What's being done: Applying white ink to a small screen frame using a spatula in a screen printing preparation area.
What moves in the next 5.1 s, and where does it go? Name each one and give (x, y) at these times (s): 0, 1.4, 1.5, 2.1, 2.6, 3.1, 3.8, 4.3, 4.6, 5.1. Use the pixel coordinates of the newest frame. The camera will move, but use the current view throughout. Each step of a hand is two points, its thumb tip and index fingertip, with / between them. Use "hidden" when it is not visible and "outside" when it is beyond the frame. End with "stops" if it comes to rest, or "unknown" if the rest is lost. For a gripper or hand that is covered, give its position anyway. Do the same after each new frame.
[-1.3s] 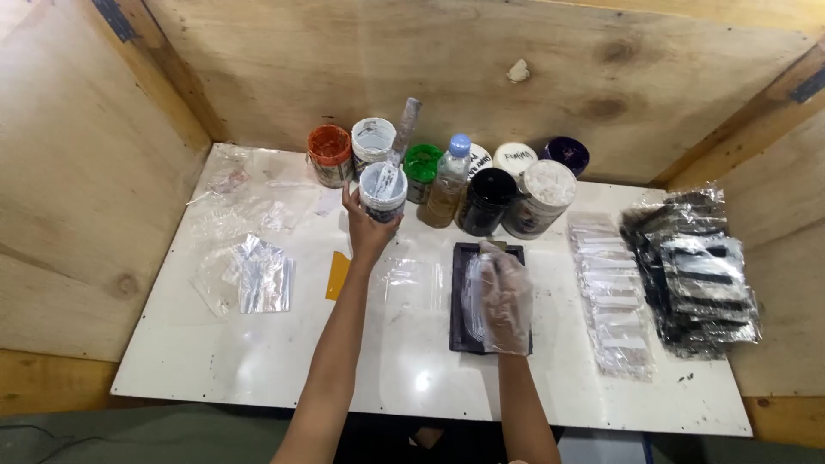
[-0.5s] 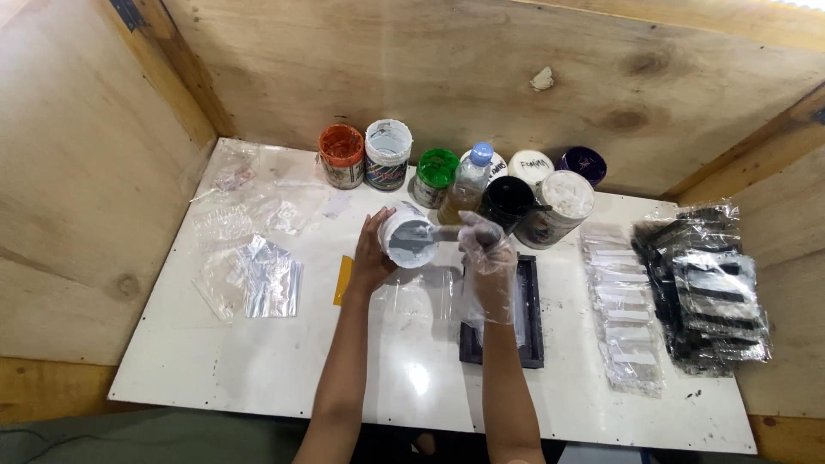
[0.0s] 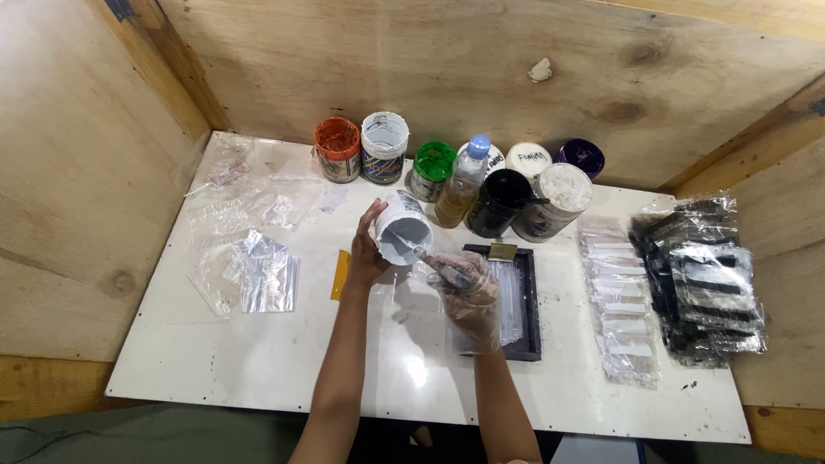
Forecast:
small white ink jar: (402, 228) (384, 201) stops
long ink spatula: (434, 263) (566, 290) (565, 296) stops
left hand: (408, 246)/(377, 212) (401, 227)/(349, 193) (393, 222)/(341, 191) (410, 225)/(350, 198) (421, 241)/(374, 212) (423, 245)/(380, 215) (413, 239)/(369, 219) stops
right hand: (434, 271)/(438, 261) (640, 302)/(626, 293) (618, 296)/(608, 294) (610, 299)/(602, 303) (640, 313)/(617, 310) (624, 308)/(607, 311) (636, 318)/(629, 321) (624, 310)/(613, 321) (626, 309)/(618, 313) (630, 304)/(620, 312)

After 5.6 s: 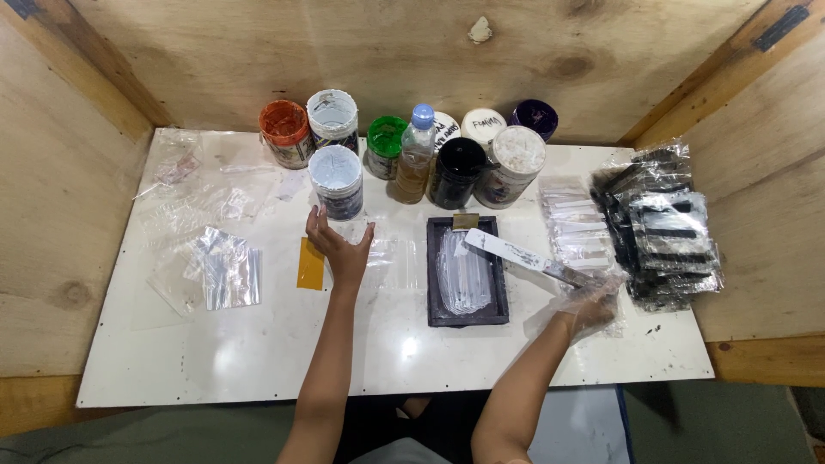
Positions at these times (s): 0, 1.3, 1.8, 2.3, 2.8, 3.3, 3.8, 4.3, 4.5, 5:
long ink spatula: (539, 263) (453, 196) (377, 165) (359, 146) (360, 143) (362, 130) stops
small yellowish squeegee: (465, 222) (465, 222) (465, 222) (465, 222) (465, 222) (465, 222) (476, 222) (468, 264) (471, 283) (470, 243)
left hand: (370, 223)/(325, 207) (365, 225)/(321, 207) (366, 225)/(324, 208) (367, 221)/(321, 202) (364, 207)/(313, 185) (414, 253)/(408, 224) (442, 307)/(440, 250) stops
right hand: (606, 266)/(599, 280) (515, 197)/(501, 195) (371, 135)/(382, 133) (345, 95)/(364, 100) (355, 106)/(376, 97) (474, 216)/(481, 214) (482, 218)/(486, 223) (491, 257)/(488, 247) (470, 295)/(485, 274) (494, 238)/(491, 236)

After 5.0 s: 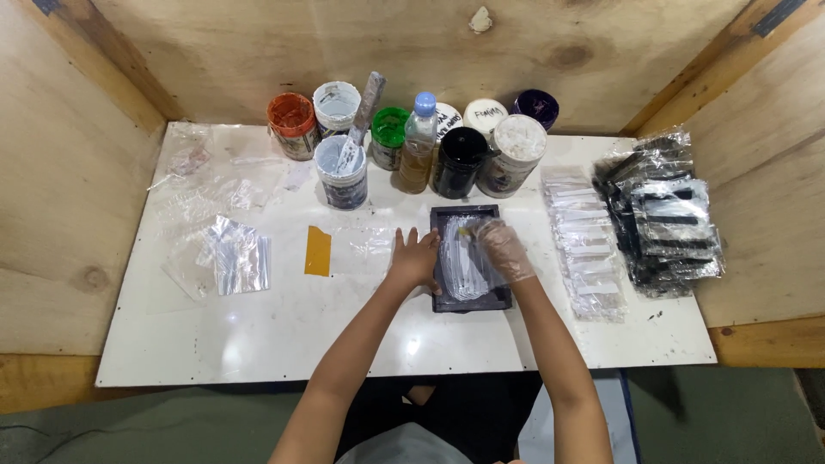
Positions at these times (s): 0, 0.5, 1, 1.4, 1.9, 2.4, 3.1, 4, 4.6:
small yellowish squeegee: (467, 232) (467, 277) (468, 234) (456, 232) (456, 267) (461, 241) (459, 258) (466, 222) (468, 265)
right hand: (491, 228)/(488, 226) (483, 273)/(488, 271) (486, 237)/(488, 240) (470, 231)/(471, 234) (459, 271)/(462, 279) (475, 246)/(480, 250) (471, 265)/(476, 273) (487, 226)/(484, 226) (485, 267)/(486, 269)

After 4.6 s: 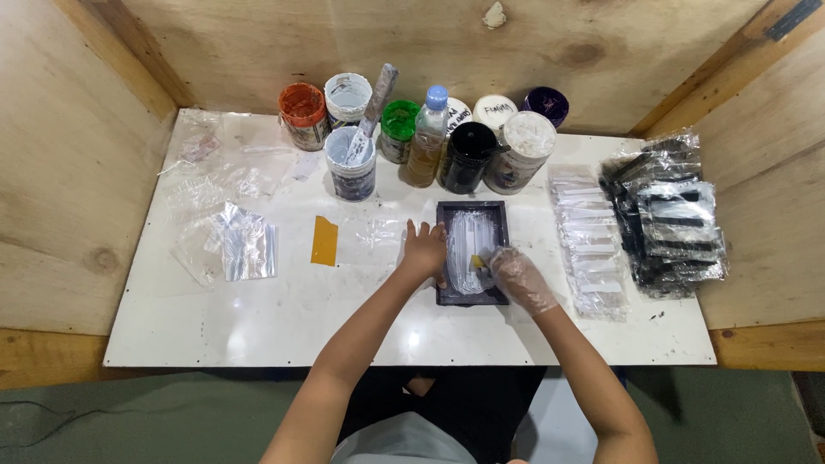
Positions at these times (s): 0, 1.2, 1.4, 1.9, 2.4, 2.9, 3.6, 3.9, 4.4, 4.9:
small yellowish squeegee: (478, 262) (469, 249) (469, 266) (470, 280) (465, 217) (463, 271) (470, 206) (466, 205) (475, 206) (475, 206)
right hand: (493, 265)/(494, 267) (495, 254)/(492, 253) (490, 268)/(490, 271) (486, 275)/(488, 280) (478, 217)/(477, 223) (480, 277)/(482, 283) (476, 206)/(474, 201) (470, 202)/(472, 191) (486, 234)/(514, 217) (492, 237)/(507, 232)

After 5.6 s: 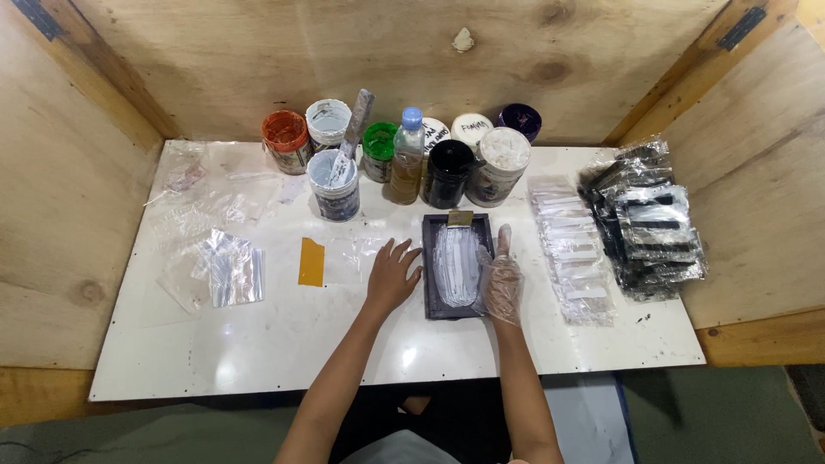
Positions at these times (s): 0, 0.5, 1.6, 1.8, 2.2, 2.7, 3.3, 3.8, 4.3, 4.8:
small dark screen frame: (459, 266) (460, 265) (510, 268) (496, 267) (431, 268) (426, 262) stops
small yellowish squeegee: (460, 218) (460, 218) (460, 218) (460, 218) (460, 218) (460, 218) (460, 218) (460, 218) (427, 225) (419, 248)
left hand: (420, 267)/(420, 252) (419, 268)/(419, 251) (415, 268)/(416, 252) (412, 263)/(415, 250) (394, 253)/(400, 243) (400, 254)/(403, 241) (404, 259)/(407, 246) (394, 274)/(397, 246) (391, 280)/(397, 248) (387, 286)/(393, 238)
right hand: (478, 251)/(503, 228) (480, 246)/(503, 227) (529, 258)/(566, 240) (514, 257)/(550, 238) (457, 252)/(456, 237) (450, 254)/(456, 237) (448, 249)/(455, 235) (436, 223)/(430, 204) (434, 226)/(433, 222) (424, 251)/(424, 250)

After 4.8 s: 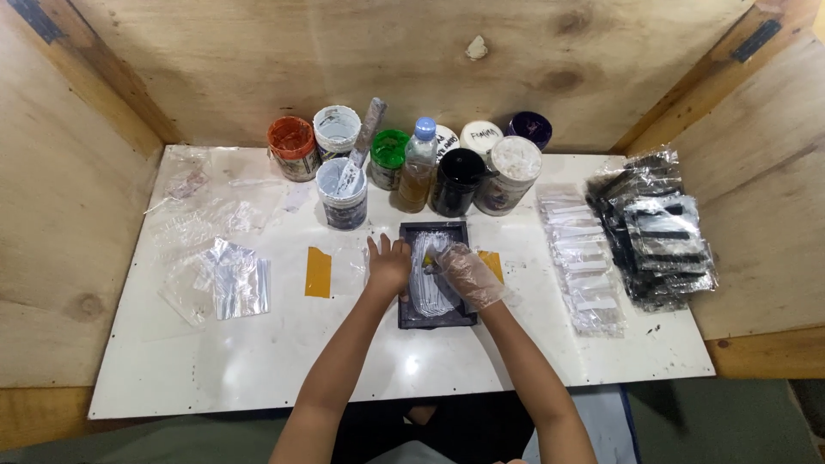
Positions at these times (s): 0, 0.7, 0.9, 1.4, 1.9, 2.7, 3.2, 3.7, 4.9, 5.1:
small yellowish squeegee: (431, 259) (436, 300) (440, 268) (435, 271) (439, 304) (429, 261) (436, 303) (434, 245) (432, 225) (433, 222)
left hand: (396, 297)/(403, 248) (404, 285)/(403, 245) (398, 286)/(403, 245) (394, 274)/(402, 244) (398, 283)/(403, 244) (397, 282)/(403, 245) (403, 284)/(403, 246) (399, 271)/(402, 246) (399, 263)/(403, 244) (399, 261)/(403, 243)
right hand: (435, 262)/(435, 261) (442, 316)/(442, 309) (446, 271)/(453, 271) (444, 276)/(442, 274) (451, 302)/(447, 302) (443, 262)/(444, 264) (444, 310)/(445, 305) (453, 243)/(452, 240) (436, 219)/(440, 221) (441, 217)/(444, 219)

